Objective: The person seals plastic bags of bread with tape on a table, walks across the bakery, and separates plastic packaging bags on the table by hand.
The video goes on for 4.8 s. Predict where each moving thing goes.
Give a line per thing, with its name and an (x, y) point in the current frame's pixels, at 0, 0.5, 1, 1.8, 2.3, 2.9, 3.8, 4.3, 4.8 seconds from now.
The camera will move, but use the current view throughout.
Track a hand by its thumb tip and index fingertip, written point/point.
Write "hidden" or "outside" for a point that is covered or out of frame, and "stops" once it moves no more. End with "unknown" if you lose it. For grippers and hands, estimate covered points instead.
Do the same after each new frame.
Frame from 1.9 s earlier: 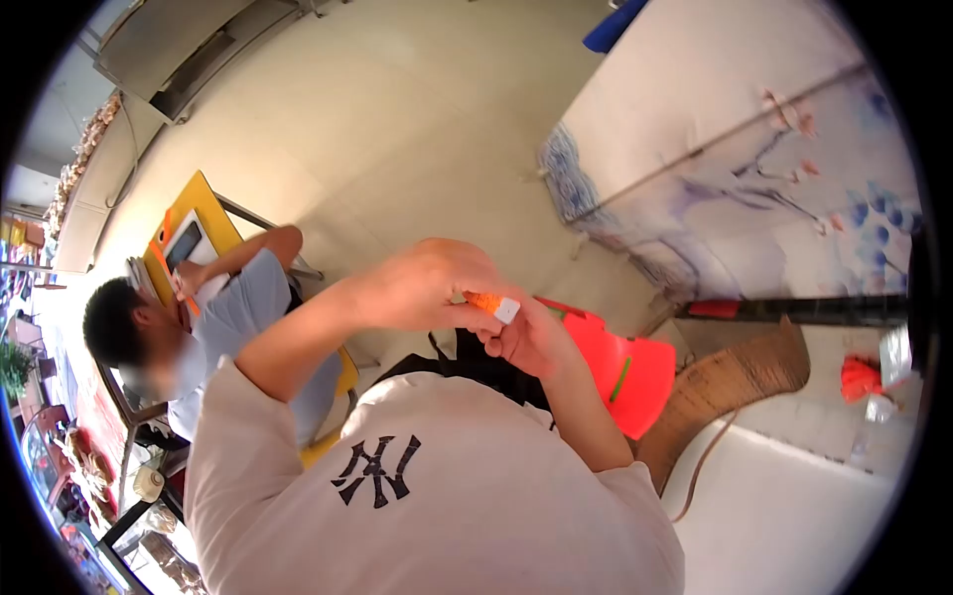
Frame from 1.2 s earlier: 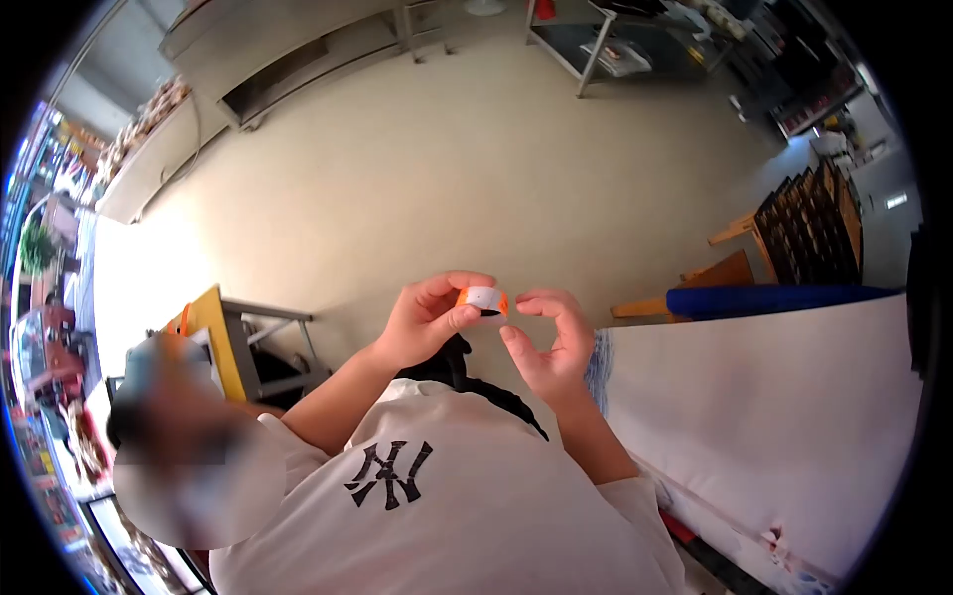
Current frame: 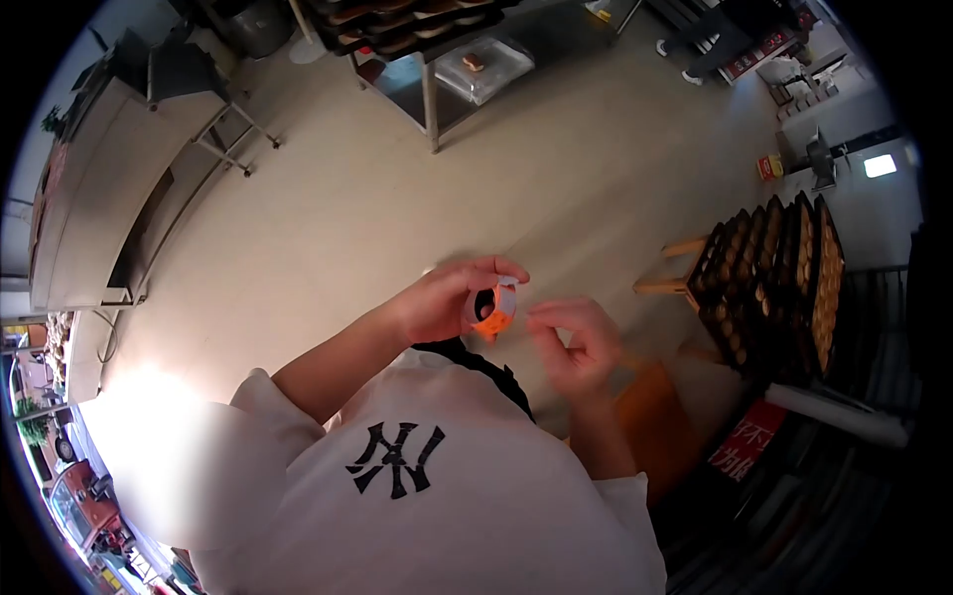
roll of orange stickers: (493, 308) (647, 62) (697, 26) outside outside outside outside outside outside
left hand: (493, 276)/(519, 291) (661, 69)/(664, 72) (702, 34)/(702, 37) outside outside outside outside outside outside
right hand: (533, 319)/(539, 317) (675, 84)/(677, 83) (713, 37)/(716, 35) outside outside outside outside outside outside

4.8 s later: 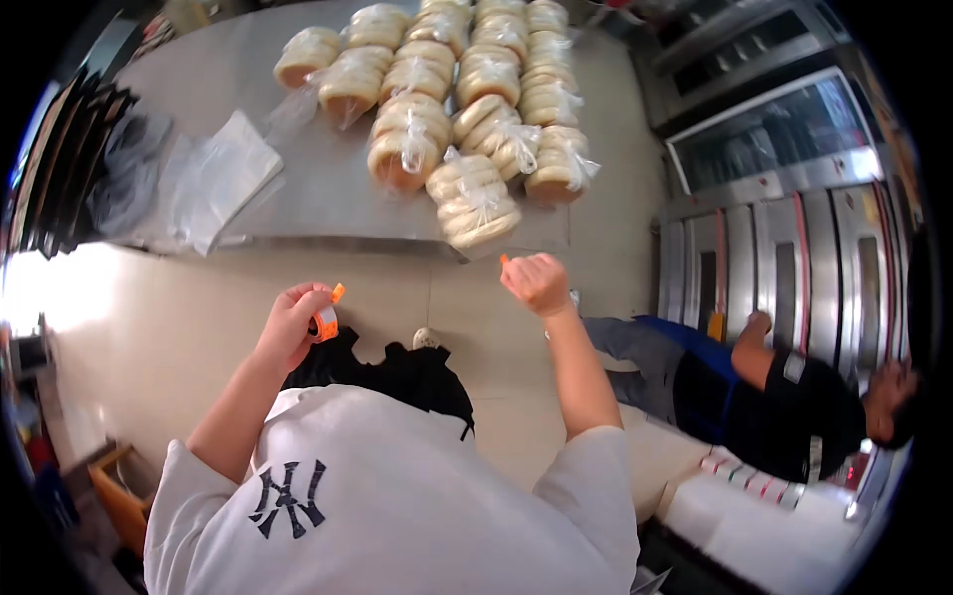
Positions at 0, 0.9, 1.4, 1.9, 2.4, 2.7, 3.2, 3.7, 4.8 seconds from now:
roll of orange stickers: (325, 320) (456, 334) (476, 264) (488, 229) (521, 229) (540, 200) (518, 200) (515, 210) (495, 235)
left hand: (327, 292)/(330, 298) (459, 303)/(460, 311) (485, 230)/(488, 239) (495, 201)/(493, 196) (515, 206)/(522, 202) (535, 205)/(535, 170) (534, 205)/(530, 175) (533, 215)/(521, 203) (484, 236)/(493, 218)
right hand: (509, 266)/(517, 276) (533, 247)/(531, 247) (493, 247)/(493, 244) (560, 193)/(570, 197) (580, 183)/(599, 188) (565, 196)/(563, 196) (547, 192)/(548, 196) (532, 204)/(537, 201) (529, 156)/(534, 151)

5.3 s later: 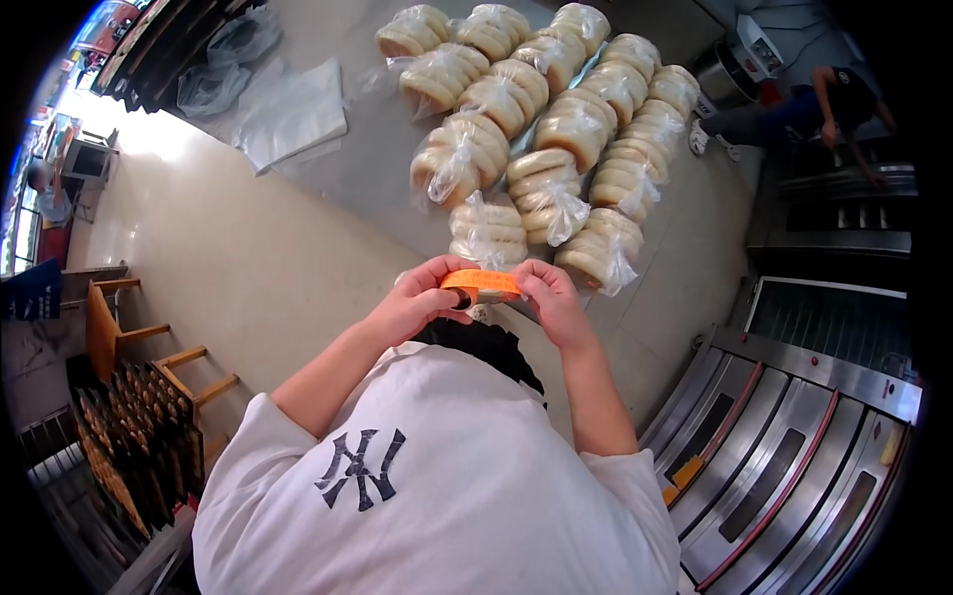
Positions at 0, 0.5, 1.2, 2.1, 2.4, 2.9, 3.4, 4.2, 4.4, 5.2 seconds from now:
roll of orange stickers: (466, 289) (478, 275) (501, 291) (434, 290) (358, 233) (315, 200) (330, 172) (323, 129) (322, 119) (303, 95)
small orange sticker: hidden hidden hidden hidden (405, 215) (428, 177) stops
left hand: (453, 289)/(475, 272) (468, 273)/(496, 247) (504, 293)/(519, 273) (448, 297)/(444, 283) (364, 237)/(367, 233) (320, 199)/(324, 203) (339, 179)/(340, 172) (324, 126)/(334, 126) (328, 118)/(333, 122) (304, 100)/(317, 96)
right hand: (518, 278)/(508, 283) (489, 294)/(504, 285) (518, 306)/(525, 302) (458, 289)/(463, 281) (395, 214)/(401, 210) (417, 157)/(425, 156) (343, 169)/(349, 165) (421, 86)/(424, 84) (381, 68)/(386, 68) (310, 86)/(311, 79)

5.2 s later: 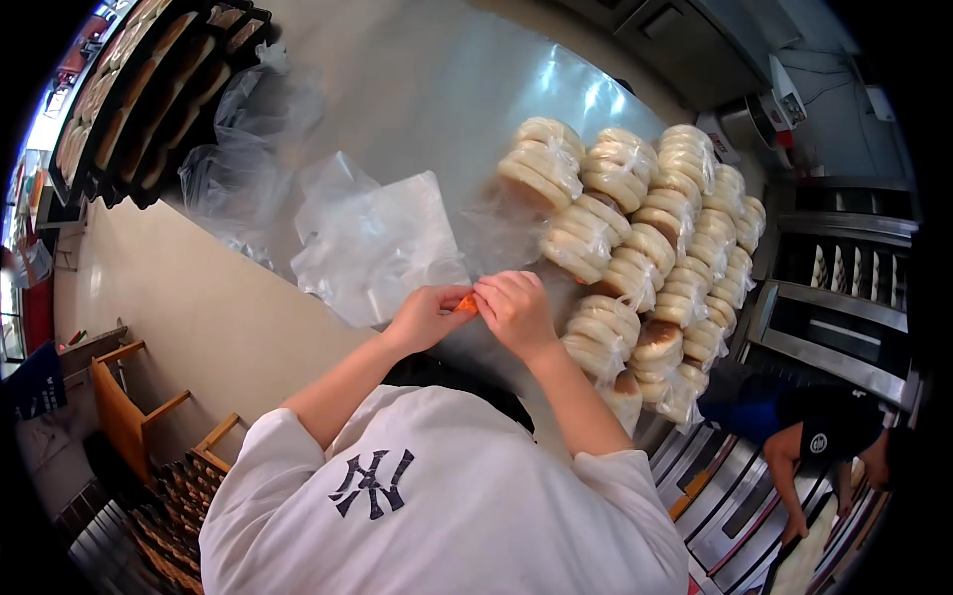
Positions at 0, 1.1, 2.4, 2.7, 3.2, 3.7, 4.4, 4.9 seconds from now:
roll of orange stickers: (466, 305) (450, 313) (535, 311) (523, 326) (573, 333) (568, 374) (581, 412) (623, 413)
left hand: (470, 313)/(475, 295) (454, 303)/(463, 299) (543, 307)/(542, 307) (528, 305)/(530, 314) (579, 343)/(576, 335) (572, 381)/(574, 370) (588, 413)/(585, 410) (630, 417)/(623, 410)
right hand: (479, 297)/(481, 289) (540, 194)/(545, 190) (639, 212)/(644, 211) (635, 206)/(639, 201) (605, 339)/(611, 335) (590, 381)/(595, 381) (650, 315)/(655, 315) (645, 408)/(649, 403)

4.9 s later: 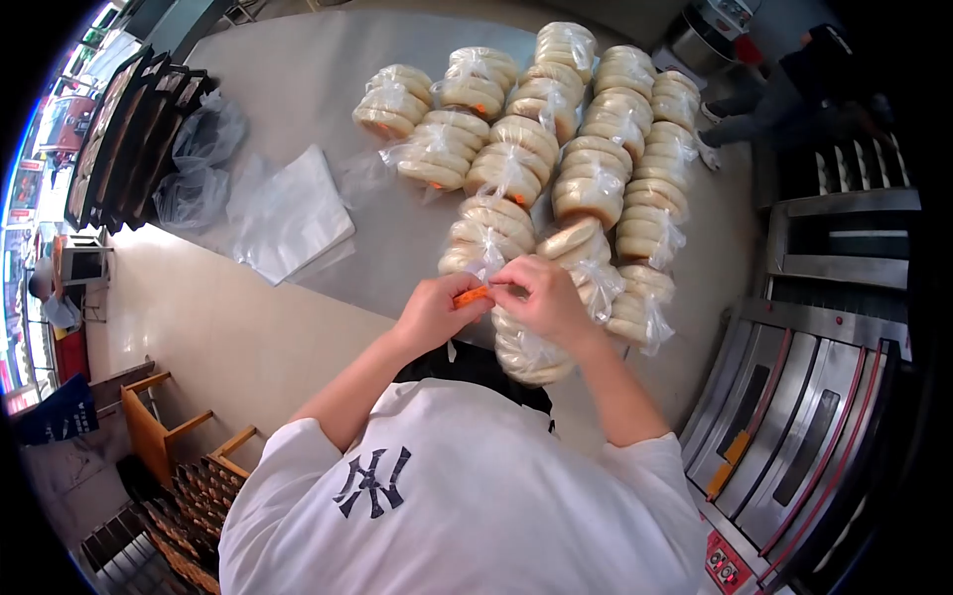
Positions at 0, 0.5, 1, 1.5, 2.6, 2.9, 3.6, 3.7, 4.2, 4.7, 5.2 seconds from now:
roll of orange stickers: (471, 297) (484, 304) (455, 293) (489, 293) (489, 317) (489, 311) (499, 295) (498, 280) (454, 225) (417, 220) (475, 217)
small orange sticker: hidden (515, 291) (596, 208) stops
small orange sticker: hidden hidden hidden hidden hidden hidden hidden hidden (489, 207) (564, 119) (561, 123)
left hand: (487, 304)/(481, 299) (492, 311)/(497, 305) (456, 297)/(464, 298) (497, 298)/(496, 303) (500, 322)/(497, 324) (503, 316)/(497, 313) (504, 312)/(503, 294) (500, 297)/(502, 281) (457, 234)/(461, 234) (415, 197)/(426, 211) (479, 232)/(485, 225)
right hand: (499, 287)/(505, 279) (523, 289)/(527, 289) (596, 212)/(601, 204) (545, 271)/(549, 269) (637, 250)/(639, 245) (580, 263)/(586, 259) (518, 297)/(523, 287) (513, 286)/(519, 273) (496, 205)/(500, 201) (564, 116)/(573, 114) (498, 218)/(501, 201)

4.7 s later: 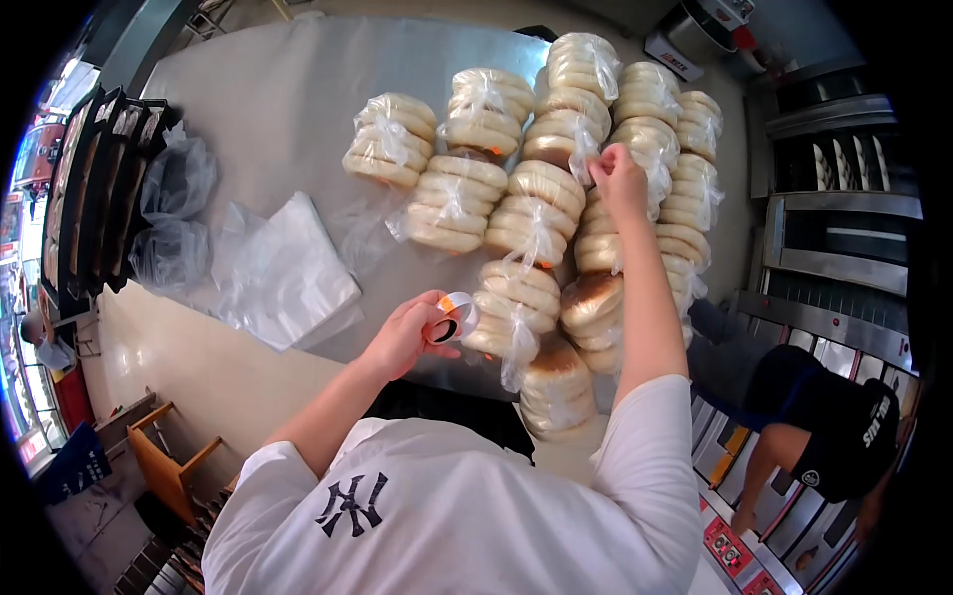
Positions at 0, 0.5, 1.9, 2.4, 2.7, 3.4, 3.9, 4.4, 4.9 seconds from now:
roll of orange stickers: (447, 323) (517, 327) (519, 327) (560, 364) (580, 384) (588, 386) (535, 383) (558, 372) (546, 384)
small orange sticker: hidden (531, 315) (667, 197) stops
left hand: (441, 295)/(455, 310) (518, 338)/(522, 325) (527, 335)/(522, 331) (569, 378)/(566, 360) (585, 389)/(584, 378) (593, 393)/(601, 371) (543, 393)/(546, 372) (564, 381)/(563, 370) (551, 386)/(541, 378)
right hand: (593, 162)/(603, 159) (543, 333)/(550, 321) (667, 196)/(672, 196) (651, 300)/(651, 293) (600, 385)/(611, 375) (608, 383)/(614, 380) (721, 242)/(724, 241) (718, 229)/(725, 222) (569, 388)/(573, 380)

